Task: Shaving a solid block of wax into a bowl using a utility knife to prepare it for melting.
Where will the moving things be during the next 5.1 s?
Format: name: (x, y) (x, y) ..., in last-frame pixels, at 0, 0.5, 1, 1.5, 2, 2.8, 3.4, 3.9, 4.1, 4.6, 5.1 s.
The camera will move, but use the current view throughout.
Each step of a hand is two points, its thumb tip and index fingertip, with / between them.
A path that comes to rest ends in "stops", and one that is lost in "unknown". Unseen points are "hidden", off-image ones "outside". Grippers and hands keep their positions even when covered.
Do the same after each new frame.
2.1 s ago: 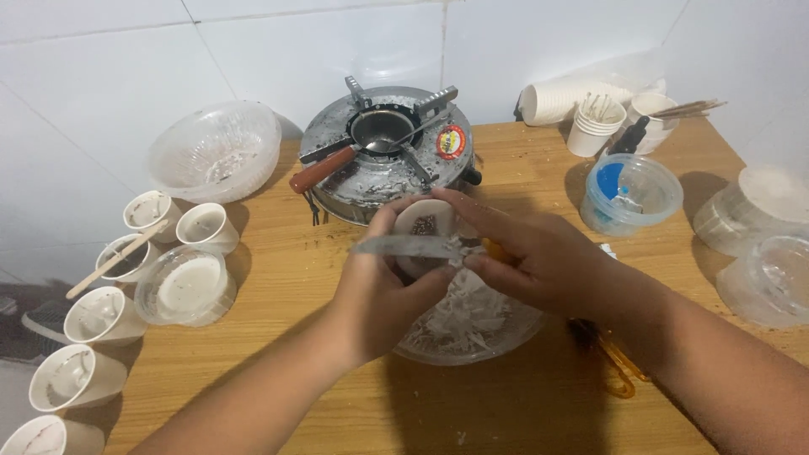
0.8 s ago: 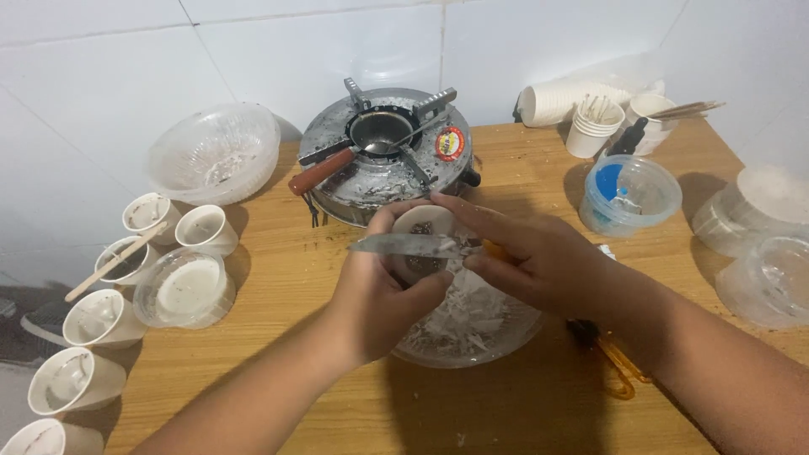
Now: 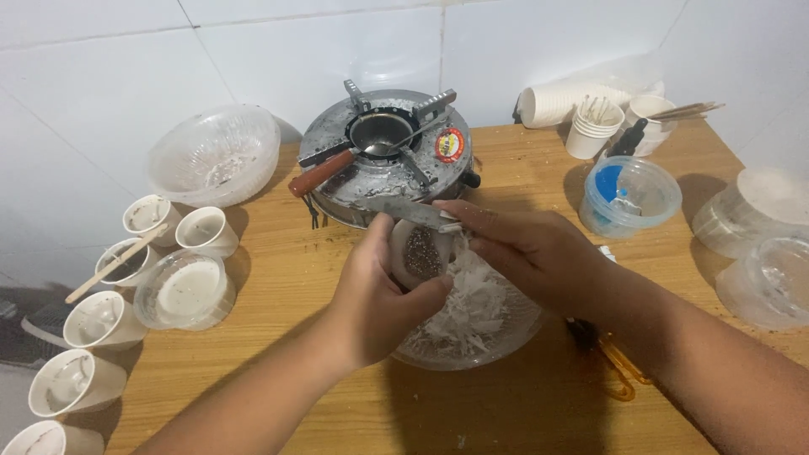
white wax block: (421, 249) (421, 249) (425, 254) (411, 230) (421, 239) (419, 240) (418, 235) (421, 243) stops
orange-handled knife: (451, 224) (446, 254) (449, 225) (453, 251) (449, 247) (446, 254) (445, 258) (449, 243) (451, 232) (446, 253) (446, 258)
left hand: (449, 278)/(421, 255) (443, 279)/(439, 220) (448, 285)/(431, 248) (379, 198)/(417, 212) (405, 207)/(426, 219) (403, 205)/(426, 218) (395, 195)/(426, 209) (408, 207)/(429, 221) (402, 241)/(421, 221) (398, 204)/(427, 217) (404, 208)/(431, 217)
right hand: (477, 243)/(445, 207) (473, 267)/(441, 203) (476, 247)/(443, 209) (475, 262)/(456, 185) (475, 261)/(445, 196) (470, 270)/(443, 197) (471, 271)/(444, 196) (474, 260)/(444, 198) (475, 252)/(444, 203) (470, 272)/(443, 190) (469, 272)/(440, 196)

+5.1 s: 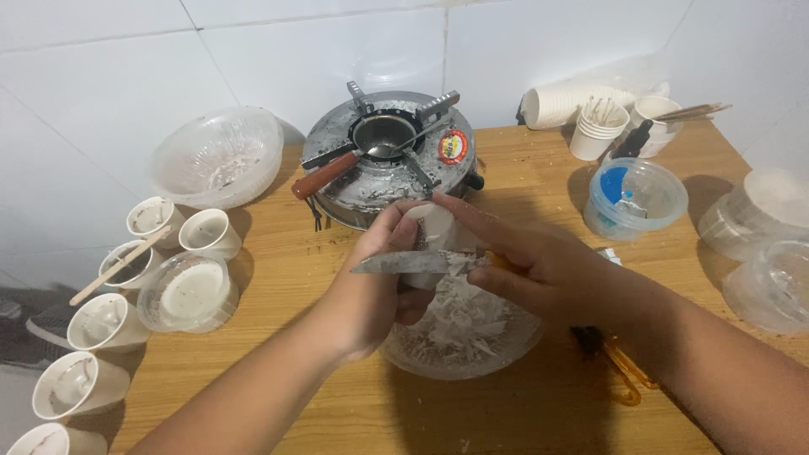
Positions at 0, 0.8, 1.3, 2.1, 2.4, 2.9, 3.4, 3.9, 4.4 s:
orange-handled knife: (450, 262) (452, 245) (456, 227) (453, 245) (457, 226) (453, 254) (457, 228) (450, 256) (457, 234)
left hand: (408, 211)/(435, 221) (410, 211)/(431, 220) (409, 220)/(412, 248) (410, 210)/(434, 223) (411, 221)/(412, 250) (424, 225)/(442, 220) (414, 223)/(411, 250) (411, 217)/(439, 213) (411, 223)/(443, 221)
right hand: (474, 276)/(444, 199) (476, 263)/(443, 201) (479, 249)/(445, 204) (477, 262)/(444, 202) (477, 247)/(446, 208) (472, 271)/(445, 194) (473, 252)/(440, 207) (471, 275)/(444, 194) (476, 254)/(444, 203)

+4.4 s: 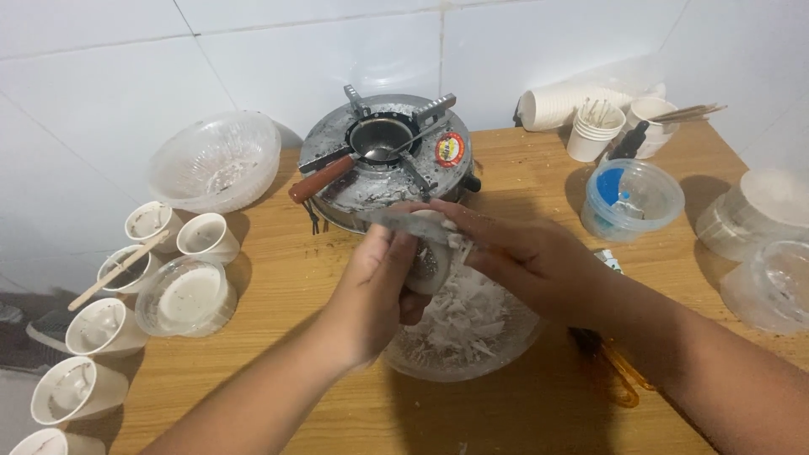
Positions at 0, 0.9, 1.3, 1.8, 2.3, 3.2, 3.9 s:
orange-handled knife: (453, 238) (452, 237) (451, 255) (453, 244) (449, 258) (455, 235) (449, 256)
left hand: (406, 227)/(438, 225) (409, 230)/(439, 221) (423, 225)/(442, 220) (412, 231)/(440, 222) (409, 224)/(438, 212) (414, 233)/(405, 265) (398, 214)/(434, 218)
right hand: (471, 257)/(440, 207) (470, 258)/(436, 210) (470, 271)/(440, 204) (468, 260)/(422, 211) (468, 276)/(439, 204) (472, 254)/(440, 212) (470, 277)/(442, 200)

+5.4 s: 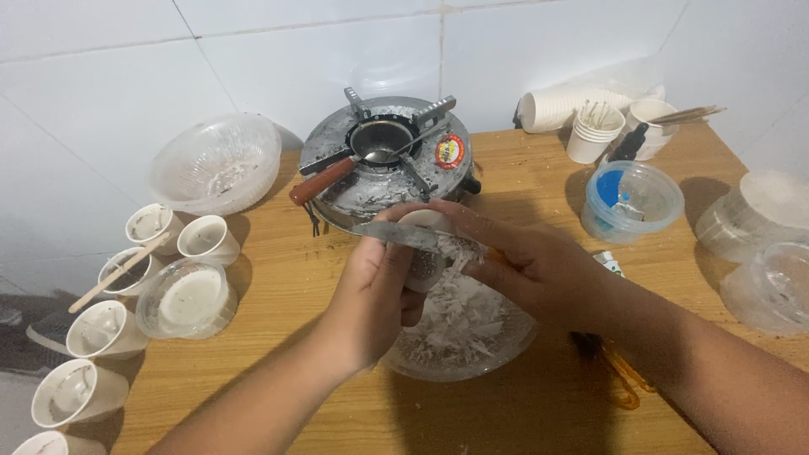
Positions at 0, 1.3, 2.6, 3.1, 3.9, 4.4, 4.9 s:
white wax block: (425, 250) (418, 246) (417, 245) (423, 251) (415, 247) (418, 228) (414, 223)
orange-handled knife: (450, 245) (447, 260) (450, 260) (449, 258) (447, 266) (453, 240) (456, 249)
left hand: (397, 220)/(441, 225) (383, 214)/(422, 226) (390, 207)/(419, 215) (398, 217)/(439, 217) (395, 210)/(420, 220) (408, 222)/(420, 201) (420, 249)/(396, 216)
right hand: (471, 267)/(439, 207) (471, 281)/(443, 205) (473, 278)/(449, 201) (473, 278)/(446, 203) (471, 286)/(445, 205) (477, 258)/(456, 186) (478, 265)/(455, 200)

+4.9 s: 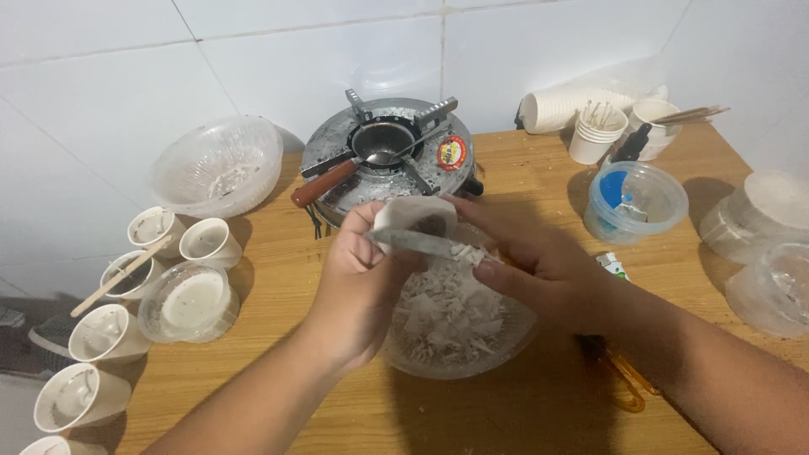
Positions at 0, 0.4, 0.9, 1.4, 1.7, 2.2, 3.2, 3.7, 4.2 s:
white wax block: (416, 225) (417, 245) (430, 234) (426, 250) (429, 251) (428, 245) (426, 249) (425, 252) (429, 255)
orange-handled knife: (459, 252) (452, 254) (457, 245) (447, 264) (444, 265) (447, 261) (441, 263) (446, 258) (447, 252)
left hand: (422, 252)/(398, 218) (447, 261)/(434, 220) (440, 272)/(416, 200) (449, 276)/(465, 232) (451, 274)/(462, 245) (449, 272)/(458, 230) (440, 278)/(457, 254) (441, 278)/(437, 301) (451, 285)/(424, 329)
right hand: (481, 267)/(457, 202) (473, 270)/(449, 201) (475, 264)/(452, 190) (466, 284)/(435, 210) (465, 285)/(436, 211) (463, 278)/(438, 199) (463, 282)/(433, 207) (463, 271)/(435, 208) (464, 274)/(431, 215)

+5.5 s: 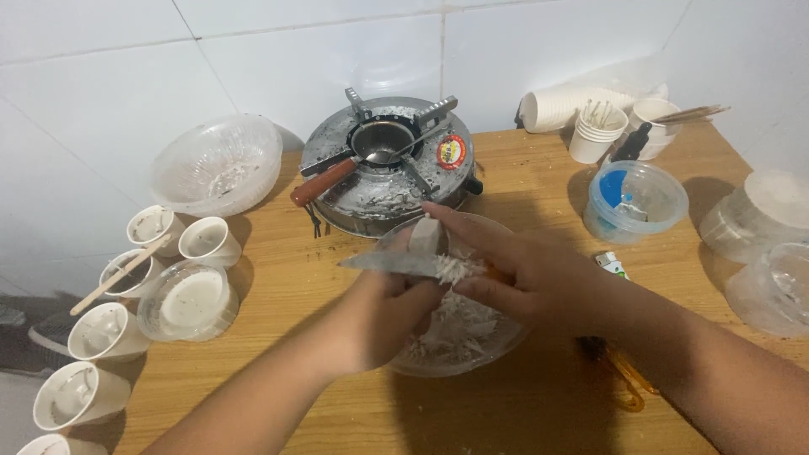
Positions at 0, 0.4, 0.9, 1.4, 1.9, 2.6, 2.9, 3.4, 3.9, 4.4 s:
left hand: (444, 277)/(452, 256) (436, 283)/(454, 254) (446, 282)/(426, 322) (451, 283)/(415, 324) (433, 286)/(453, 250) (443, 288)/(455, 255) (451, 289)/(421, 330) (438, 294)/(455, 265) (442, 295)/(458, 252) (441, 304)/(420, 339)

